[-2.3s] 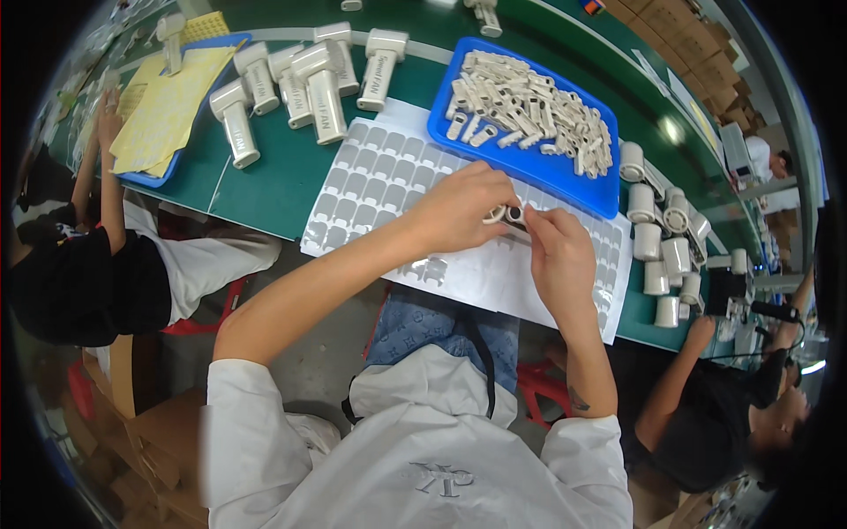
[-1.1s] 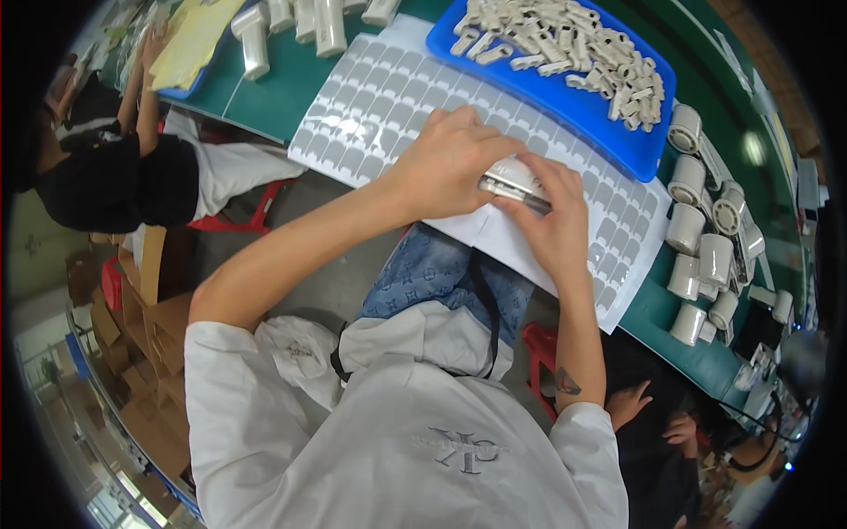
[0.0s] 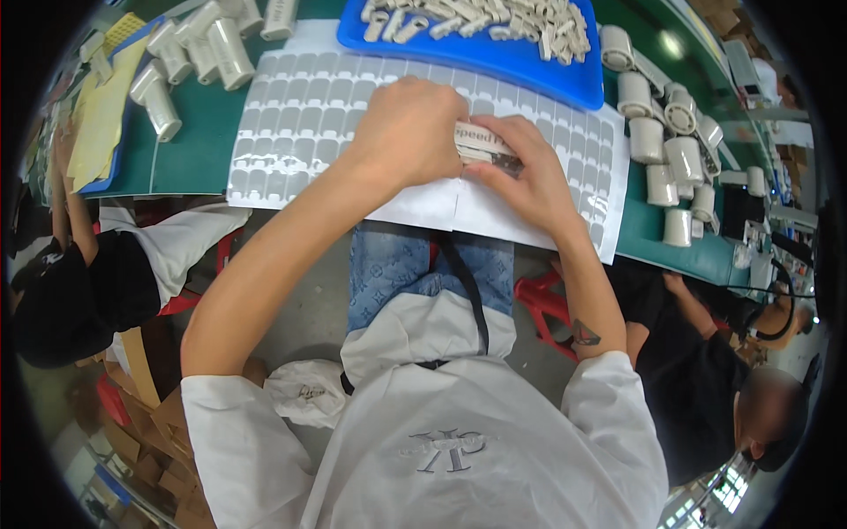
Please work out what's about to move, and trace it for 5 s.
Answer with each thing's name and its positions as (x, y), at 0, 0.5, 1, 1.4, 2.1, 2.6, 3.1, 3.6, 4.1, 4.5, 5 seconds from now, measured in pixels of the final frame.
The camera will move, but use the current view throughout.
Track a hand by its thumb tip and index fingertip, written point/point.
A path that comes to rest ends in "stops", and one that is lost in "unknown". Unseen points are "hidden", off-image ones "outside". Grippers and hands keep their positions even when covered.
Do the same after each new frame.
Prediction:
white handheld fan: (474, 143) (448, 84) (387, 111) (423, 109) (506, 177) (506, 179) (506, 178) (505, 176) (484, 173) (408, 69) outside
small white plastic cover: (476, 156) (435, 106) hidden hidden hidden hidden hidden hidden hidden hidden hidden
gray sticker: hidden hidden (564, 195) (569, 199) (550, 187) (534, 184) (532, 181) (530, 179) (499, 175) (358, 60) outside
left hand: (453, 158)/(450, 123) (440, 129)/(425, 81) (415, 88)/(416, 73) (491, 134)/(482, 96) (520, 194)/(530, 158) (521, 198)/(525, 155) (523, 194)/(524, 155) (527, 192)/(528, 155) (511, 199)/(514, 161) (461, 82)/(442, 35) outside
right hand: (472, 172)/(477, 123) (580, 162)/(584, 129) (569, 206)/(570, 190) (580, 213)/(585, 204) (552, 194)/(588, 115) (538, 194)/(571, 112) (534, 191)/(566, 116) (531, 187)/(565, 117) (531, 177)/(529, 131) (533, 186)/(521, 167) (520, 221)/(516, 197)

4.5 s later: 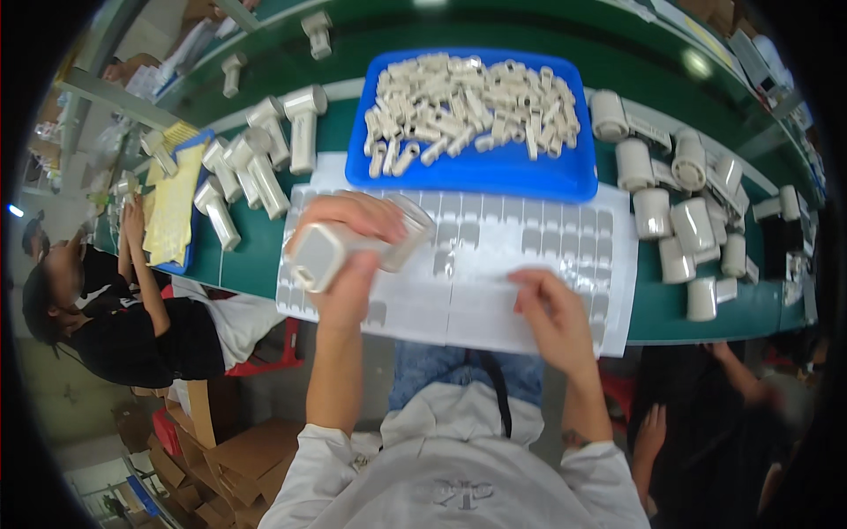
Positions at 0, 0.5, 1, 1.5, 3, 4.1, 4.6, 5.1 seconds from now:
white handheld fan: (360, 245) outside (465, 18) (465, 18) (465, 18) (465, 18) (465, 18) hidden
white handheld fan: (625, 122) (625, 122) (625, 122) (593, 74) (436, 231) (465, 227) (462, 233) (472, 272)
small white plastic cover: hidden hidden hidden hidden (487, 267) (484, 219) (474, 227) (477, 279)
gray sticker: (318, 253) (484, 12) hidden hidden hidden hidden hidden hidden
left hand: (393, 253)/(376, 213) (465, 17)/(492, 5) (603, 116)/(604, 84) (584, 65)/(562, 50) (472, 272)/(481, 231) (462, 249)/(469, 204) (460, 247)/(464, 219) (466, 278)/(471, 247)
right hand: (525, 295)/(513, 279) (515, 329)/(508, 308) (518, 323)/(513, 304) (571, 261)/(567, 249) (505, 281)/(490, 255) (502, 232)/(491, 212) (492, 239)/(485, 223) (487, 288)/(481, 241)

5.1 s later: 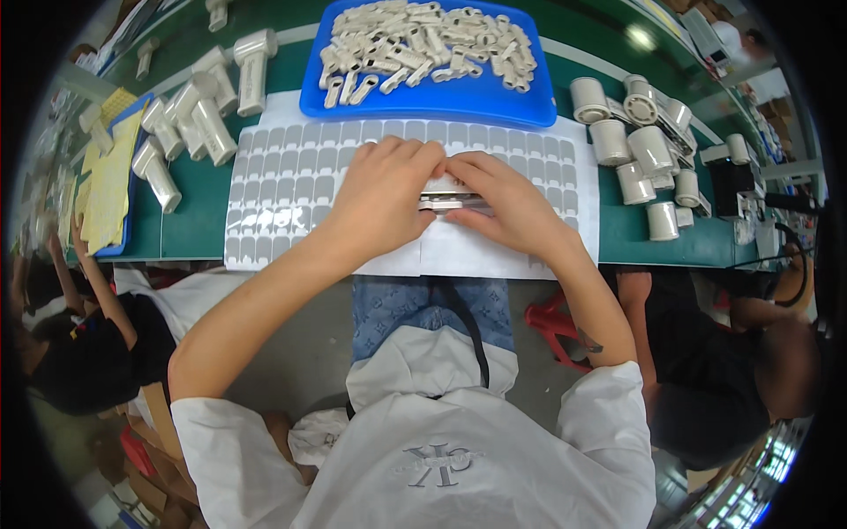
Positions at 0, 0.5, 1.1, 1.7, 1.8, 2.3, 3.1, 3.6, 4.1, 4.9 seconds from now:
white handheld fan: (439, 197) (443, 184) (449, 172) (517, 310) (538, 391) (533, 414) (475, 194) (473, 194) (475, 187) (438, 314)
small white plastic cover: (445, 205) (443, 196) (453, 185) (543, 325) (559, 396) (520, 293) (479, 208) (473, 205) (474, 246) (473, 329)
left hand: (432, 207)/(437, 171) (435, 195)/(436, 159) (451, 194)/(440, 154) (474, 182)/(511, 207) (567, 259)/(569, 296) (602, 280)/(536, 336) (462, 208)/(465, 164) (462, 207)/(465, 170) (470, 198)/(461, 172) (434, 336)/(420, 261)
right hand: (456, 215)/(446, 166) (450, 205)/(446, 161) (457, 193)/(452, 153) (646, 394)/(559, 331) (629, 501)/(563, 442) (584, 517)/(559, 451) (493, 219)/(485, 178) (485, 212)/(484, 171) (481, 210)/(484, 170) (481, 342)/(481, 289)

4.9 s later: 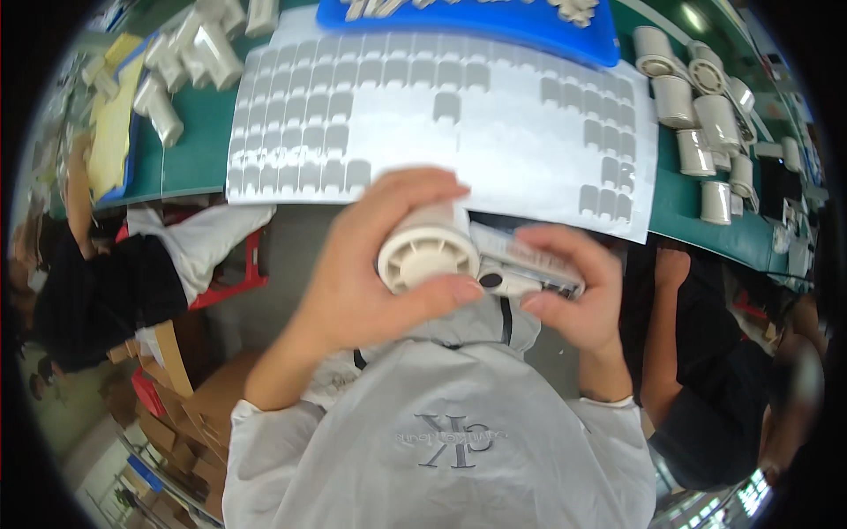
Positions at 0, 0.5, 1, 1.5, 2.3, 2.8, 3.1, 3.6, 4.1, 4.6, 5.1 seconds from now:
white handheld fan: (470, 258) (470, 246) (481, 210) (466, 205) (456, 203) (439, 197) (446, 208) (439, 271) (510, 64) (519, 111) (526, 113)
small white plastic cover: (510, 282) hidden hidden hidden hidden hidden hidden (472, 301) (549, 86) (519, 124) (523, 126)
left hand: (463, 285)/(456, 190) (465, 202)/(461, 202) unknown
right hand: (515, 299)/(523, 235) (492, 256)/(491, 238) (502, 205)/(498, 194) (487, 197)/(481, 193) (473, 191)/(474, 196) (463, 186)/(456, 191) (480, 190)/(469, 189) (487, 321)/(480, 238) (551, 122)/(535, 79) (524, 137)/(531, 85) (533, 139)/(534, 91)

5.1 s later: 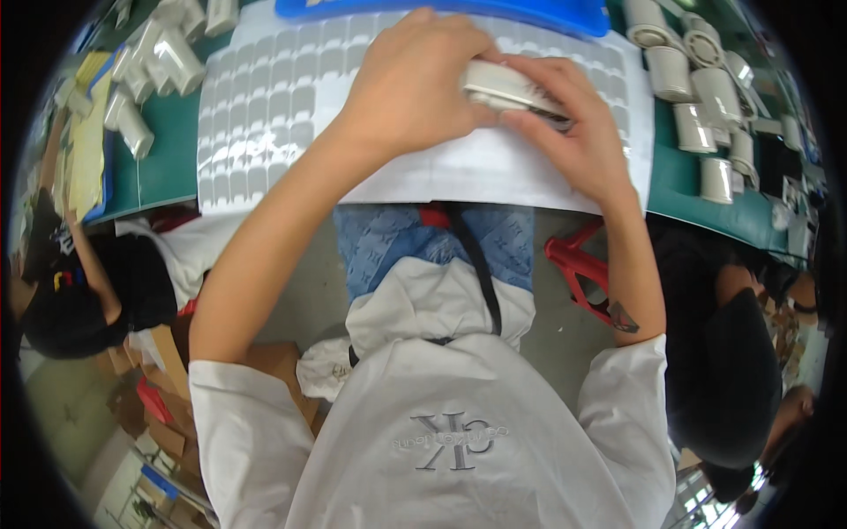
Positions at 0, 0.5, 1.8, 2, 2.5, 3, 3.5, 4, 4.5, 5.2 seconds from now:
white handheld fan: (500, 87) outside (494, 105) (511, 118) (514, 118) (514, 117) (507, 114) hidden outside outside
white handheld fan: (717, 98) (717, 98) (717, 98) (717, 98) (717, 98) (717, 98) (717, 98) (717, 98) (717, 98) (503, 88)
gray sticker: hidden hidden (640, 136) (560, 113) (537, 118) (531, 115) (521, 114) hidden hidden hidden
left hand: (480, 105)/(484, 60) (336, 10)/outside (530, 130)/(530, 95) (546, 149)/(533, 101) (557, 151)/(537, 99) (555, 148)/(538, 98) (544, 148)/(538, 103) unknown
right hand: (510, 115)/(507, 62) (579, 195)/(575, 165) (641, 151)/(689, 89) (562, 130)/(605, 42) (542, 135)/(584, 48) (537, 133)/(574, 46) (548, 114)/(561, 46) (646, 167)/(644, 139) (696, 136)/(730, 108) outside

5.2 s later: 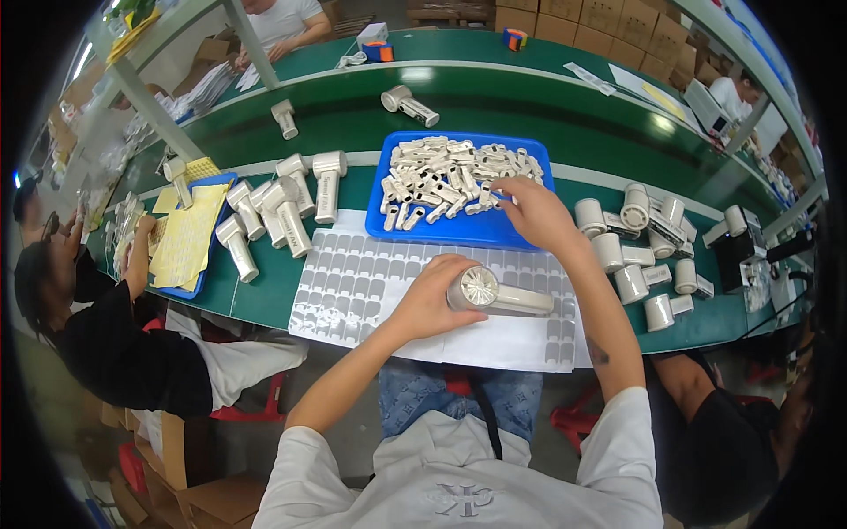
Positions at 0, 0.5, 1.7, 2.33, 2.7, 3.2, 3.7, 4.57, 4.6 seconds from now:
white handheld fan: (498, 292) (501, 292) (510, 276) (501, 283) (509, 280) (524, 280) (485, 290) (497, 286) (497, 286)
small white plastic cover: (500, 197) (500, 223) (545, 261) (549, 271) (549, 266) (560, 269) (491, 287) stops
left hand: (477, 320)/(478, 264) (479, 316)/(481, 249) (508, 291)/(485, 244) (493, 304)/(484, 262) (492, 306)/(493, 270) (498, 304)/(501, 273) (467, 308)/(476, 276) (475, 305)/(480, 284) (475, 304)/(480, 283)
right hand: (500, 212)/(494, 198) (506, 223)/(500, 208) (543, 276)/(544, 260) (544, 281)/(548, 264) (548, 275)/(551, 260) (559, 280)/(561, 264) (500, 302)/(495, 283) stops

